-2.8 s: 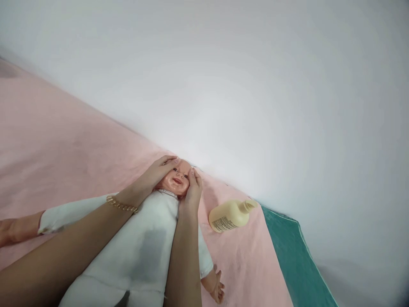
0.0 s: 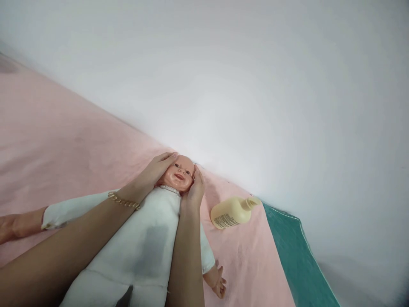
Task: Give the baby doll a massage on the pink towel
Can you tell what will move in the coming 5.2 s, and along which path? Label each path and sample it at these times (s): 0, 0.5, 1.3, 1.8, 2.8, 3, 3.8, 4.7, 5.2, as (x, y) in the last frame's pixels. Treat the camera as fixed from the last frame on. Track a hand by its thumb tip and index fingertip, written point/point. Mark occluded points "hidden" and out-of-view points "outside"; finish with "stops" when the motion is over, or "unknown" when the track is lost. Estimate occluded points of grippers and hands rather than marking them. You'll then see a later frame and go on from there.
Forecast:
left hand: (182, 154)/(181, 156) (183, 163)/(177, 157) (177, 157)/(178, 155) (179, 170)/(176, 164) (171, 176)/(170, 159) (168, 172)/(169, 158) (173, 178)/(171, 162) (174, 178)/(170, 160) (169, 174)/(167, 158)

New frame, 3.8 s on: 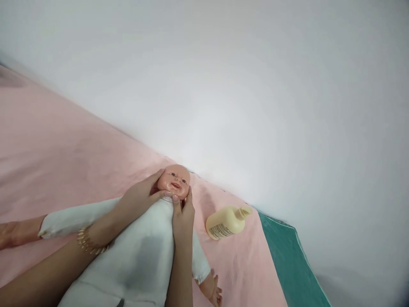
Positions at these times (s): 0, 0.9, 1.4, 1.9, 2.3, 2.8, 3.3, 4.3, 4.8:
left hand: (169, 187)/(167, 171) (170, 188)/(166, 170) (165, 184)/(164, 168) (164, 179)/(163, 169) (171, 191)/(166, 170) (165, 183)/(164, 168) (167, 183)/(164, 169) (163, 179)/(164, 169) (169, 190)/(166, 170)
right hand: (175, 192)/(188, 183) (175, 192)/(188, 182) (180, 192)/(190, 184) (185, 191)/(189, 183) (173, 193)/(189, 183) (184, 191)/(190, 184) (183, 190)/(190, 184) (189, 190)/(189, 184) (174, 192)/(190, 183)

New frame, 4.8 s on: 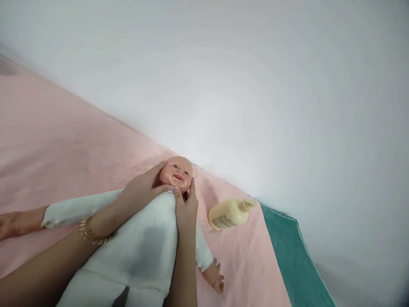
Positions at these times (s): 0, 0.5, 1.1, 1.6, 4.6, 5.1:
baby doll in white clothes: (141, 240) (141, 240) (141, 240) (142, 239) (133, 264) (137, 238)
left hand: (172, 182)/(168, 162) (167, 173)/(167, 160) (169, 179)/(166, 161) (167, 173)/(167, 160) unknown
right hand: (177, 184)/(193, 176) (189, 183)/(193, 176) (176, 184)/(193, 177) (187, 183)/(193, 177) (195, 224)/(155, 196) (125, 242)/(137, 206)

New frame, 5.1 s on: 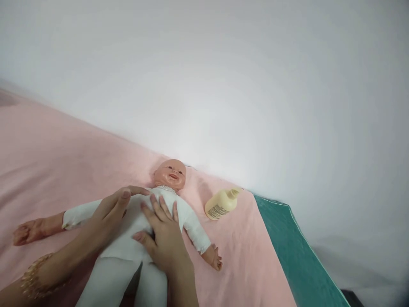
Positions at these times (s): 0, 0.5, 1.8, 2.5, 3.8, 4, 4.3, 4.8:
right hand: (134, 230)/(140, 201) (153, 249)/(178, 204) (135, 226)/(153, 198) (154, 259)/(180, 206) (126, 248)/(132, 216) (147, 224)/(166, 197) (152, 248)/(179, 205) (156, 266)/(179, 207)

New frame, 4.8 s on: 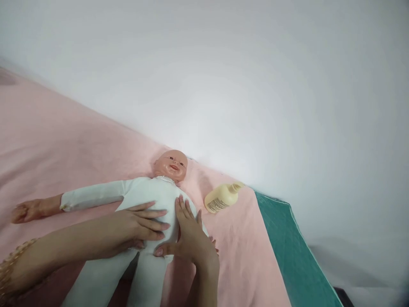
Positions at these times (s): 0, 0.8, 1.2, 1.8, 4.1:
baby doll in white clothes: (145, 213) (144, 213) (143, 214) (143, 215) (143, 222)
right hand: (153, 252)/(179, 198) (134, 258)/(151, 206) (131, 219)/(139, 194) (144, 230)/(176, 194) (172, 234)/(174, 220)

